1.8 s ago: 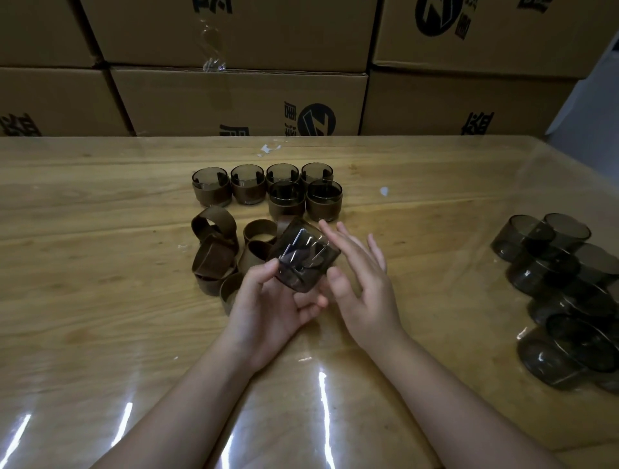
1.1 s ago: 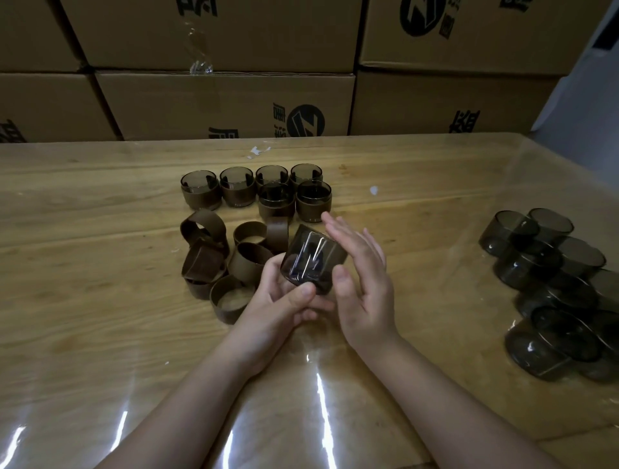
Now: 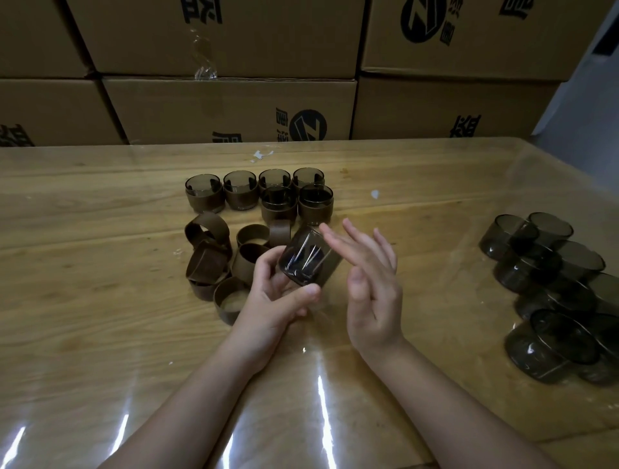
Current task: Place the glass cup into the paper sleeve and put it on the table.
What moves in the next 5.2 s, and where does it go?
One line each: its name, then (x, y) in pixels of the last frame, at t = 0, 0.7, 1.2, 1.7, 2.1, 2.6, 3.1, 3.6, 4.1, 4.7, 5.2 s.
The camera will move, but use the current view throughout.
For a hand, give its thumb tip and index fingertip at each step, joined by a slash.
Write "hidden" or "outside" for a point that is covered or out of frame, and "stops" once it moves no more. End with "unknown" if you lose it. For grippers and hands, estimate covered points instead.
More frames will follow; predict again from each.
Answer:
smoky glass cup: (310, 257) (323, 275) (297, 249) (314, 263) (297, 248) (313, 259) (315, 264) (320, 250) (320, 260) (308, 270) (312, 285)
left hand: (320, 297)/(298, 249) (317, 298)/(319, 260) (301, 276)/(289, 246) (311, 285)/(309, 257) (299, 271)/(293, 247) (312, 283)/(303, 245) (312, 281)/(296, 242) (316, 288)/(296, 239) (327, 288)/(288, 236) (310, 286)/(291, 237) (320, 271)/(313, 255)
right hand: (362, 252)/(328, 232) (359, 250)/(335, 224) (358, 253)/(335, 226) (342, 258)/(328, 225) (346, 253)/(328, 228) (338, 258)/(327, 222) (318, 274)/(322, 231) (322, 266)/(336, 223) (319, 273)/(330, 229) (313, 280)/(316, 245) (323, 270)/(310, 257)

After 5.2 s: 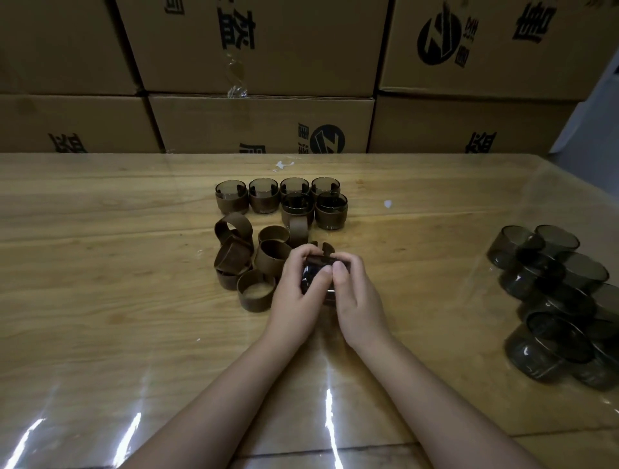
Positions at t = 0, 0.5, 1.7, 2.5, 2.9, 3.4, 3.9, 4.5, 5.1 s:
smoky glass cup: (324, 278) (330, 281) (338, 273) (337, 267) (341, 262) (341, 266) (337, 260) (332, 254) (336, 262)
brown paper sleeve: (322, 254) (322, 254) (322, 254) (322, 254) (322, 254) (322, 254) hidden hidden (374, 240)
left hand: (332, 265)/(326, 251) (320, 247)/(348, 266) (341, 264)/(328, 237) (331, 258)/(339, 262) (338, 262)/(318, 226) (343, 258)/(357, 267) (351, 270)/(319, 232) (353, 273)/(317, 229) (353, 284)/(334, 235)
right hand: (335, 264)/(324, 255) (311, 284)/(329, 237) (356, 251)/(334, 249) (351, 250)/(335, 237) (348, 249)/(343, 227) (357, 249)/(346, 245) (360, 244)/(345, 235) (362, 256)/(349, 257) (380, 257)/(373, 247)

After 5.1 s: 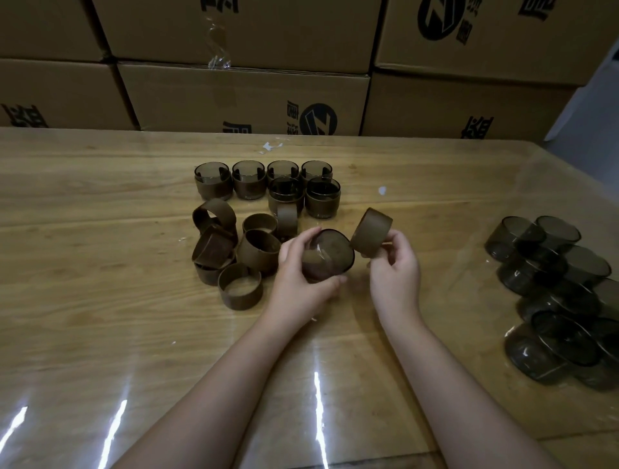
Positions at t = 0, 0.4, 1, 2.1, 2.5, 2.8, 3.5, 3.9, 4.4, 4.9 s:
smoky glass cup: (328, 255) (326, 254) (328, 255) (333, 259) (335, 258) (335, 258) (329, 258) (341, 250) (349, 249) (354, 249)
brown paper sleeve: (371, 232) (356, 256) (349, 257) (348, 255) (351, 254) (351, 253) (347, 250) (355, 244) stops
left hand: (346, 279)/(326, 225) (343, 268)/(327, 227) (352, 269)/(329, 230) (348, 268)/(335, 229) (345, 267)/(334, 229) (346, 266)/(334, 227) (344, 265)/(327, 229) (340, 257)/(324, 233) (331, 255)/(325, 236) (335, 259)/(329, 234)
right hand: (375, 249)/(369, 239) (380, 252)/(368, 255) (357, 236)/(363, 224) (368, 232)/(342, 246) (372, 232)/(344, 248) (373, 231)/(345, 252) (362, 225)/(331, 240) (374, 224)/(334, 242) (369, 234)/(353, 222) (370, 233)/(362, 218)

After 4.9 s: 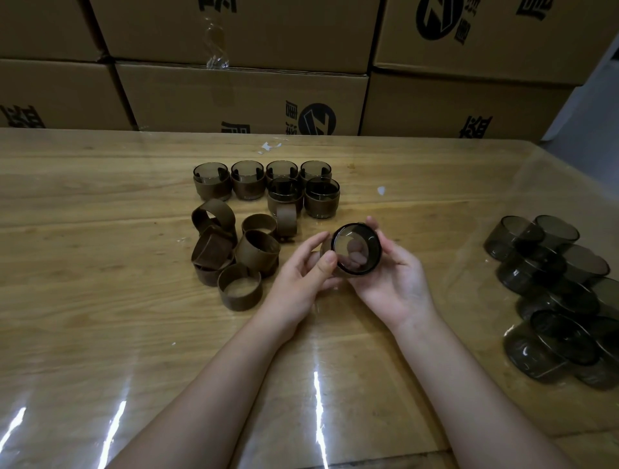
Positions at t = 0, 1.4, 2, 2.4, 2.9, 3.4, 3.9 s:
smoky glass cup: (354, 250) (322, 240) (320, 245) (324, 241) (325, 242) (325, 241) (325, 237)
brown paper sleeve: (356, 249) (322, 237) (320, 243) (324, 241) stops
left hand: (334, 259)/(329, 234) (307, 242)/(323, 225) (306, 239)/(300, 216) (322, 251)/(305, 218) (325, 253)/(310, 220) (324, 252)/(300, 217) (323, 258)/(306, 220)
right hand: (370, 233)/(361, 218) (330, 245)/(340, 213) (326, 254)/(336, 213) (328, 249)/(337, 213) (332, 251)/(338, 218) stops

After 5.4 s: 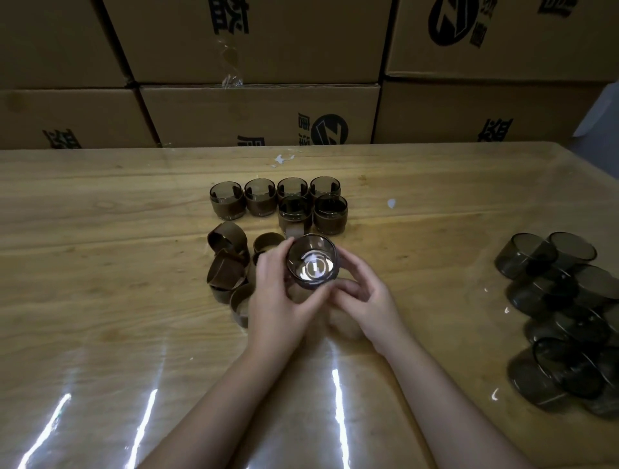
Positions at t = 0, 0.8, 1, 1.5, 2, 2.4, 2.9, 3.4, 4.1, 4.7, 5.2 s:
smoky glass cup: (312, 261) (256, 211) (259, 214) stops
brown paper sleeve: (312, 263) (256, 216) (259, 220) stops
smoky glass cup: (555, 373) (555, 373) (555, 373) (555, 373) (555, 373) (555, 373) (555, 373) (555, 373) (555, 373) (430, 330) (336, 298)
left hand: (331, 282)/(297, 236) (266, 222)/(238, 199) (270, 225)/(243, 208) (272, 220)/(244, 214) (274, 222)/(244, 201) (258, 173)/(256, 189) (353, 330)/(353, 332) (346, 330)/(345, 338) (344, 327)/(348, 332) (346, 330)/(349, 331) (333, 320)/(318, 268)
right hand: (326, 290)/(330, 246) (342, 276)/(337, 258) (342, 276)/(337, 260) (345, 278)/(336, 265) (352, 278)/(339, 267) (356, 275)/(343, 277) (343, 288)/(356, 327) (326, 291)/(344, 322) (399, 306)/(426, 293) (439, 323)/(459, 337) (331, 298)/(317, 289)

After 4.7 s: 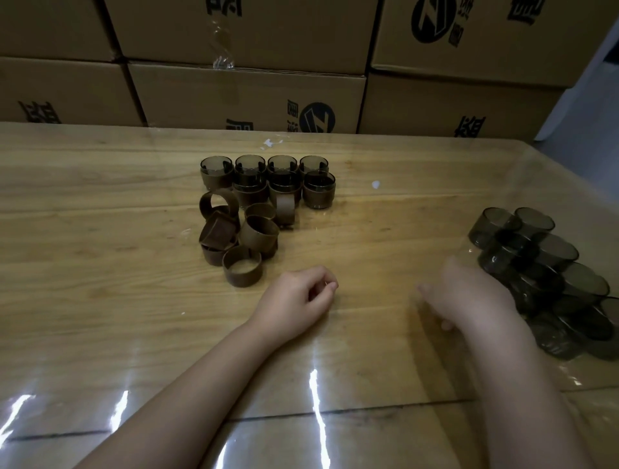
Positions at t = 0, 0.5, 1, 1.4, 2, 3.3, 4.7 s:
smoky glass cup: (409, 282) (326, 251) (310, 245) (311, 244) (293, 223) (314, 234) (317, 234)
left hand: (335, 285)/(337, 287) (323, 275)/(310, 226) (311, 247)/(305, 233) (297, 246)/(306, 239) (307, 249)/(271, 212) (319, 261)/(294, 212) (318, 259)/(292, 210)
right hand: (420, 281)/(437, 294) (323, 248)/(309, 241) (297, 269)/(299, 225) (319, 244)/(328, 203) (312, 252)/(320, 212) (334, 236)/(335, 205) (330, 239)/(331, 208)

